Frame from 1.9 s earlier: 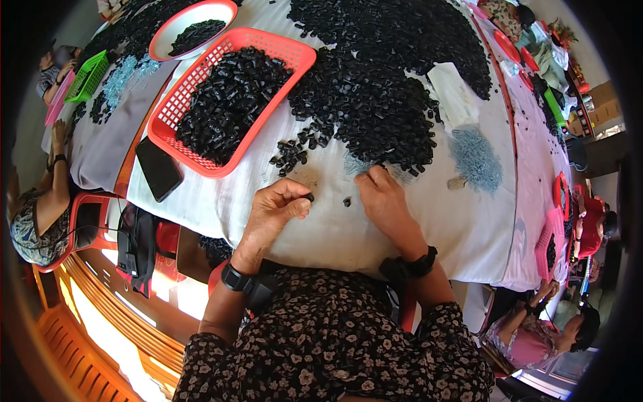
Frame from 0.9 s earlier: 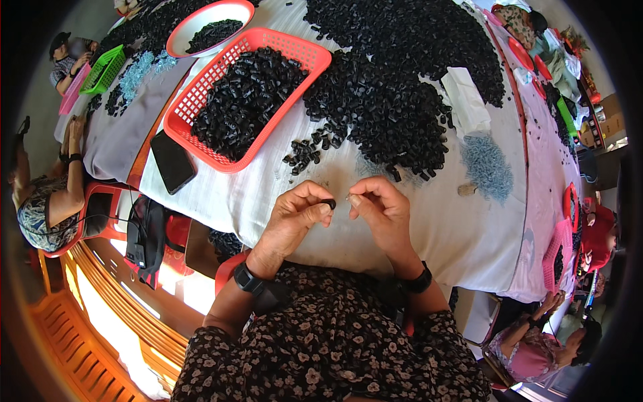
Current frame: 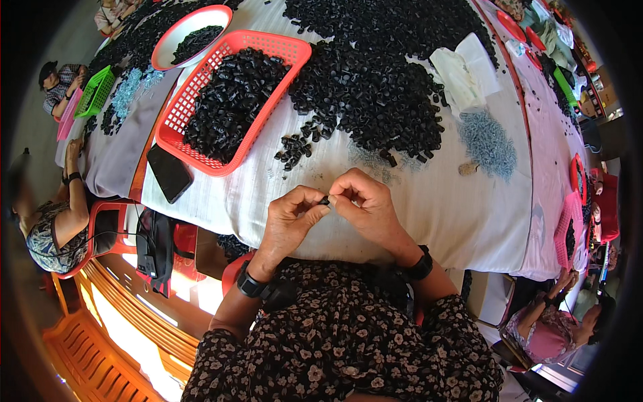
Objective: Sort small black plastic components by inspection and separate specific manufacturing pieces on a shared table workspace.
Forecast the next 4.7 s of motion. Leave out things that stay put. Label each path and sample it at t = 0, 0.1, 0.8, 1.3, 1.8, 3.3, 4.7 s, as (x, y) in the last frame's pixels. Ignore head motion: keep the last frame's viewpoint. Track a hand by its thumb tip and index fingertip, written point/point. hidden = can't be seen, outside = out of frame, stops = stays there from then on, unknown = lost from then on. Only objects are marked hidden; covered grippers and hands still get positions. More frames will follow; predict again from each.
black plastic housing: (325, 200) (324, 199) (329, 211) (334, 227) (312, 200) hidden hidden
left hand: (327, 210)/(325, 201) (325, 209)/(324, 199) (330, 214)/(330, 209) (330, 228)/(334, 225) (305, 201)/(311, 198) (324, 202)/(325, 202) (322, 200)/(325, 200)
right hand: (334, 198)/(338, 196) (337, 197)/(339, 195) (341, 211)/(342, 208) (349, 218)/(357, 215) (361, 197)/(355, 189) (327, 216)/(329, 209) (327, 207)/(324, 183)

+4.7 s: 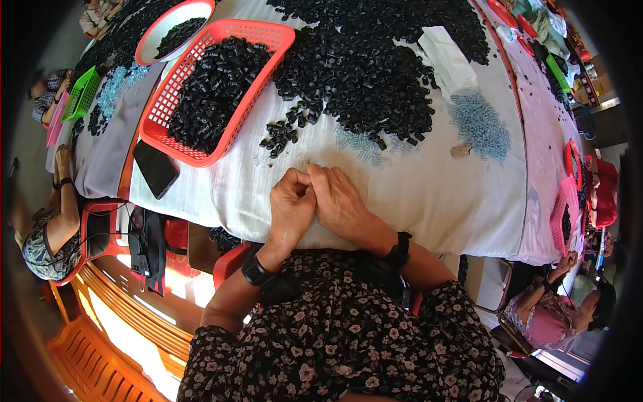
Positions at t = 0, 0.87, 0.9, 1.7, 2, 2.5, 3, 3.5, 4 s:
black plastic housing: hidden (308, 183) (308, 183) (241, 136) hidden hidden hidden hidden hidden
black plastic housing: hidden hidden hidden hidden hidden hidden hidden (301, 120) (307, 161)
left hand: (312, 184)/(314, 184) (303, 182)/(302, 186) (302, 182)/(301, 186) (236, 141)/(232, 145) (195, 107)/(186, 102) (281, 132)/(290, 125) (297, 124)/(303, 117) (301, 125)/(298, 122) (301, 166)/(307, 158)
right hand: (317, 191)/(313, 166) (356, 172)/(356, 162) (366, 163)/(366, 157) (359, 148)/(361, 143) (349, 152)/(352, 147) (348, 154)/(356, 152) (344, 162)/(351, 156) (352, 155)/(352, 151) (347, 162)/(347, 154)

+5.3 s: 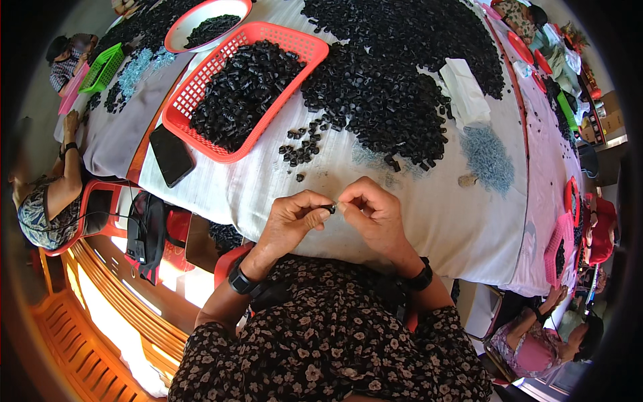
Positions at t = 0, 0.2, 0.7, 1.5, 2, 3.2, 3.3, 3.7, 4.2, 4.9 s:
black plastic housing: (330, 208) (331, 211) (324, 213) (316, 210) (319, 212) (317, 228) (319, 229) (299, 198) (318, 193) hidden
small black plastic cap: (300, 177) (300, 177) (300, 177) (300, 177) (300, 177) (300, 177) (300, 177) (310, 183) (324, 192) hidden
left hand: (328, 213)/(333, 206) (329, 216)/(333, 210) (323, 216)/(325, 213) (315, 216)/(317, 212) (316, 217)/(318, 211) (313, 230)/(317, 225) (314, 230)/(317, 225) (293, 202)/(299, 195) (315, 196)/(316, 192) (324, 191)/(321, 193)
right hand: (345, 205)/(348, 202) (344, 213)/(345, 211) (337, 215)/(335, 213) (325, 208)/(328, 207) (325, 212)/(328, 212) (315, 173)/(316, 168) (310, 176)/(307, 171) (311, 185)/(308, 176) (331, 190)/(327, 185) (327, 201)/(325, 177)

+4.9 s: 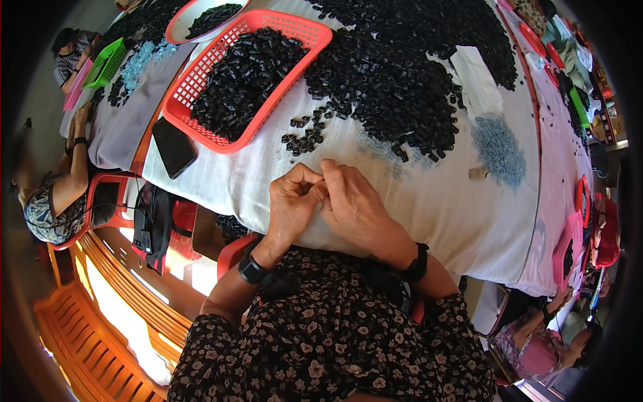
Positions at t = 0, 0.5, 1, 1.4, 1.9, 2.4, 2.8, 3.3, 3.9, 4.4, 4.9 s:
left hand: (327, 182)/(324, 184) (322, 181)/(321, 185) (281, 149)/(279, 146) (233, 92)/(226, 90) (239, 92)/(235, 86) (284, 151)/(288, 139) (314, 149)/(321, 139) (319, 148)/(337, 134) (312, 132)/(322, 120) (327, 134)/(342, 111) (322, 90)/(331, 63)
right hand: (330, 192)/(328, 167) (327, 193)/(318, 175) (387, 159)/(387, 156) (363, 149)/(364, 146) (356, 157)/(355, 152) (371, 149)/(367, 136) (369, 146)/(371, 140) (379, 139)/(380, 133) (375, 141)/(378, 135) (369, 147)/(370, 141) (367, 149)/(370, 144)

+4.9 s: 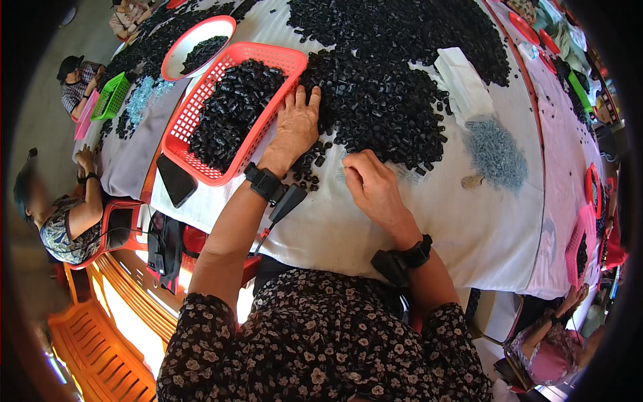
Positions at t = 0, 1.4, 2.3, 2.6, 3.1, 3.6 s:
black plastic housing: hidden hidden (317, 180) (324, 186) (319, 189) (325, 194)
tiny metal spring: hidden hidden (339, 179) (338, 181) (335, 181) (332, 192)
handful of black plastic parts: (315, 106) (315, 149) stops
left hand: (309, 115)/(315, 88) (290, 142)/(296, 130) (318, 182)/(325, 172) (324, 191)/(330, 178) (312, 185)/(315, 178) (318, 194)/(323, 189)
right hand: (350, 171)/(351, 166) (350, 173)/(349, 168) (345, 176)/(342, 171) (344, 176)/(343, 171) (342, 179)/(343, 175) (336, 189)/(338, 188)

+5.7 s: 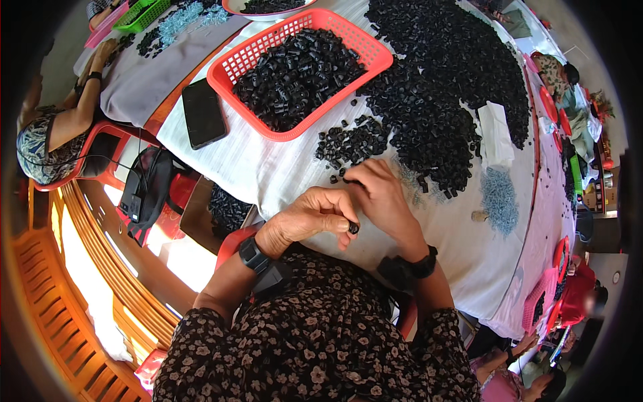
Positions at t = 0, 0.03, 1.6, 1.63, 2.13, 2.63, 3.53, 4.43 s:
black plastic housing: (353, 227) (353, 227) (365, 182) (364, 181) (371, 179) (371, 181) hidden (335, 148)
left hand: (347, 224)/(352, 223) (348, 225)/(353, 223) (358, 180)/(363, 177) (358, 180)/(363, 177) (364, 179)/(370, 175) (368, 182)/(370, 179) (363, 183)/(360, 189) (331, 146)/(339, 136)
right hand: (355, 187)/(355, 181) (352, 184)/(350, 178) (376, 182)/(375, 174) (376, 181)/(375, 175) (377, 182)/(377, 171) (378, 181)/(380, 175) (368, 194)/(369, 183) (433, 172)/(434, 170)

